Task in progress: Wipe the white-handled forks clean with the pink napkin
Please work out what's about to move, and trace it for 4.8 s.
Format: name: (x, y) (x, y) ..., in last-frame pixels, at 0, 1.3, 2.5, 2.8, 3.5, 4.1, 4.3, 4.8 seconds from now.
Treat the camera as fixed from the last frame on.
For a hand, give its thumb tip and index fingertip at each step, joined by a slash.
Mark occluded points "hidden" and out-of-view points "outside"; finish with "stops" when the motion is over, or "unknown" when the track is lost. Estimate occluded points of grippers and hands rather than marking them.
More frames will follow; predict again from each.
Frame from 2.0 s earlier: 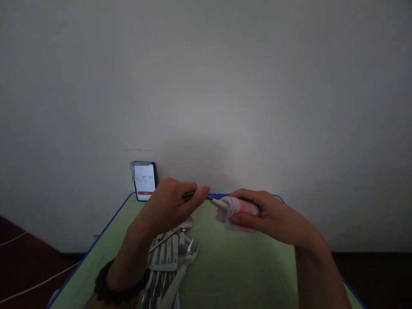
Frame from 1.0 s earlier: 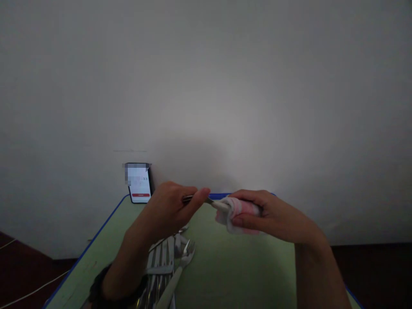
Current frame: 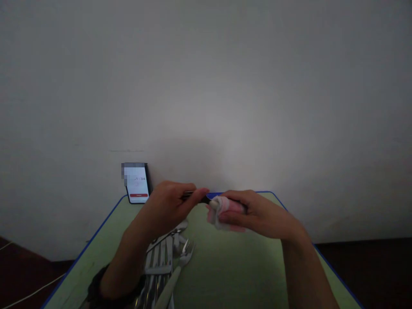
white-handled fork: (213, 204) (211, 196) (213, 200) (212, 200) (216, 199) (215, 196) (217, 198) (209, 188)
pink and white napkin: (226, 213) (228, 208) (226, 210) (225, 210) (229, 211) (229, 206) (229, 206) (225, 200)
left hand: (207, 190)/(192, 208) (207, 195)/(205, 192) (204, 191)/(206, 196) (209, 191)/(199, 207) (214, 197)/(210, 197) (211, 191)/(207, 192) (217, 194)/(211, 195) (206, 186)/(202, 185)
right hand: (218, 217)/(216, 213) (223, 206)/(225, 210) (216, 214)/(222, 215) (214, 214)/(220, 214) (215, 213)/(221, 215) (215, 214)/(223, 209) (212, 215)/(221, 211) (222, 193)/(213, 184)

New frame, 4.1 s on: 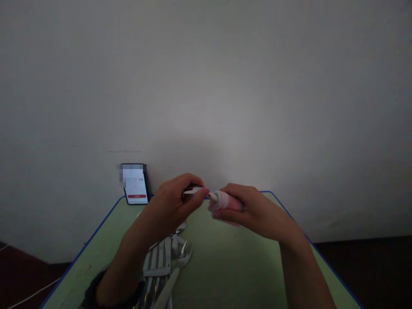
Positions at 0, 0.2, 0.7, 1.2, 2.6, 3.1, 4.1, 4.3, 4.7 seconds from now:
white-handled fork: (212, 196) (213, 197) (206, 187) (207, 194) (171, 178) (210, 191) (211, 187) (213, 189) (209, 187)
pink and white napkin: (226, 205) (226, 205) (222, 199) (222, 211) (229, 181) (237, 176) (226, 180) (225, 182) (231, 186)
left hand: (207, 190)/(204, 192) (213, 193)/(208, 194) (202, 184)/(198, 184) (203, 189)/(200, 191) (177, 159)/(179, 173) (214, 192)/(214, 207) (217, 191)/(211, 209) (217, 195)/(214, 209) (212, 192)/(203, 212)
right hand: (211, 214)/(220, 209) (208, 215)/(218, 211) (218, 192)/(210, 183) (215, 206)/(212, 204) (231, 173)/(221, 167) (246, 157)/(232, 161) (237, 164)/(226, 166) (228, 170)/(223, 169) (230, 174)/(224, 170)

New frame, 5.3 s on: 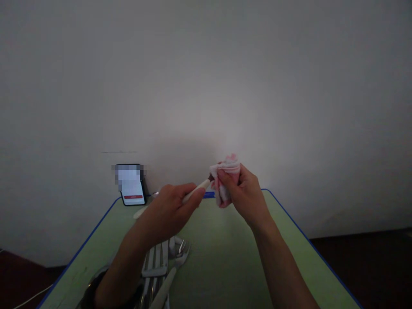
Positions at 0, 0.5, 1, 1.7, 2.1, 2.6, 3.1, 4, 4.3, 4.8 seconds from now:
white-handled fork: (203, 185) (209, 184) (201, 185) (199, 176) (208, 181) (198, 184) (206, 185) (210, 175) (213, 184) (213, 190)
pink and white napkin: (225, 179) (228, 173) (224, 178) (220, 176) (214, 177) (222, 172) (220, 175) (214, 175) (217, 178) (226, 172)
left hand: (206, 188)/(194, 209) (210, 189)/(203, 209) (203, 190)/(191, 210) (199, 180)/(195, 200) (211, 187)/(207, 205) (201, 187)/(189, 208) (209, 189)/(200, 209) (209, 193)/(203, 207) (211, 202)/(204, 213) (206, 206)/(196, 223)
right hand: (218, 169)/(217, 170) (225, 161)/(217, 166) (218, 169)/(214, 176) (229, 160)/(217, 161) (217, 167)/(209, 170) (221, 167)/(218, 167) (218, 167)/(216, 167) (217, 166)/(212, 172) (219, 168)/(214, 171) (228, 163)/(223, 165)

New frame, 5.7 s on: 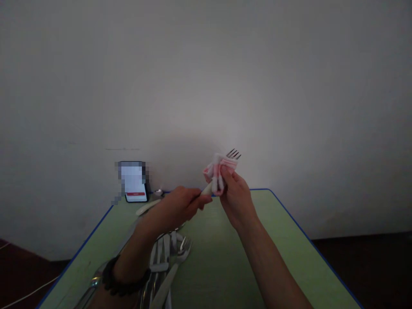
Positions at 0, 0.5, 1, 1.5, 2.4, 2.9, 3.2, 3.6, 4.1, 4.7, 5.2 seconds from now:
white-handled fork: (216, 179) (218, 176) (206, 191) (198, 189) (203, 193) (201, 188) (202, 189) (206, 186) (203, 188) (204, 194) (203, 191)
pink and white napkin: (219, 173) (216, 182) (208, 199) (210, 204) (213, 207) (213, 200) (212, 200) (213, 198) (214, 197) (211, 203) (215, 200)
left hand: (209, 197)/(202, 210) (194, 178)/(188, 190) (200, 182)/(193, 193) (188, 176)/(189, 183) (196, 184)/(200, 186) (192, 179)/(189, 202) (198, 182)/(190, 197) (197, 179)/(201, 185) (191, 180)/(195, 180) (198, 183)/(194, 192) (189, 177)/(186, 188)
right hand: (221, 163)/(212, 168) (214, 173)/(212, 180) (206, 197)/(206, 203) (207, 204)/(206, 207) (205, 202)/(211, 209) (205, 202)/(211, 203) (202, 203)/(210, 202) (202, 203)/(209, 201) (206, 203)/(210, 200) (201, 206)/(210, 206) (206, 204)/(211, 203)

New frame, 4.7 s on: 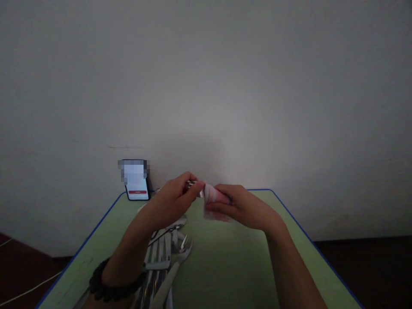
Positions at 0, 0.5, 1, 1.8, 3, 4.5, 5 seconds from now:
white-handled fork: (210, 193) (209, 190) (197, 203) (268, 216) (283, 209) stops
pink and white napkin: (217, 203) (221, 200) (223, 219) (223, 219) (223, 219) (199, 214) (224, 164)
white-handled fork: (173, 271) (173, 271) (173, 271) (173, 271) (173, 271) hidden (182, 182)
left hand: (204, 182)/(200, 191) (195, 176)/(191, 187) (190, 182)/(189, 190) (209, 201)/(204, 209) (213, 211)/(206, 219) unknown
right hand: (207, 205)/(215, 206) (212, 204)/(217, 202) (215, 217)/(215, 206) (258, 201)/(259, 201) (273, 201)/(270, 193) (198, 219)/(197, 216) (229, 161)/(226, 153)

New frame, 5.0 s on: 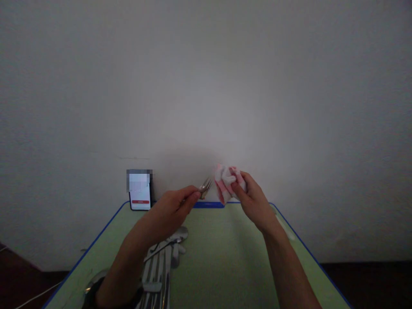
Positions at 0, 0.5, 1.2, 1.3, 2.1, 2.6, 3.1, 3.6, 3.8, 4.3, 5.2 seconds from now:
pink and white napkin: (229, 183) (225, 188) (225, 190) (224, 192) (225, 191) (226, 187) (227, 188) (223, 190) stops
white-handled fork: (192, 197) (203, 202) (195, 197) (196, 197) (202, 197) (208, 193) (211, 191) (211, 195) (209, 192) (211, 197) (212, 192)
left hand: (201, 193)/(199, 205) (212, 201)/(205, 215) (200, 197)/(201, 204) (201, 198)/(202, 203) (210, 198)/(207, 202) (208, 198)/(211, 200) (210, 194)/(216, 185) (213, 201)/(220, 189) (212, 198)/(214, 188) (216, 200)/(218, 193) (208, 196)/(209, 188)
right hand: (232, 180)/(229, 172) (231, 187)/(234, 170) (217, 203)/(226, 184) (221, 195)/(226, 187) (232, 184)/(232, 174) (231, 180)/(234, 180) (246, 173)/(229, 175) (236, 176)/(224, 174) (228, 182)/(226, 177) stops

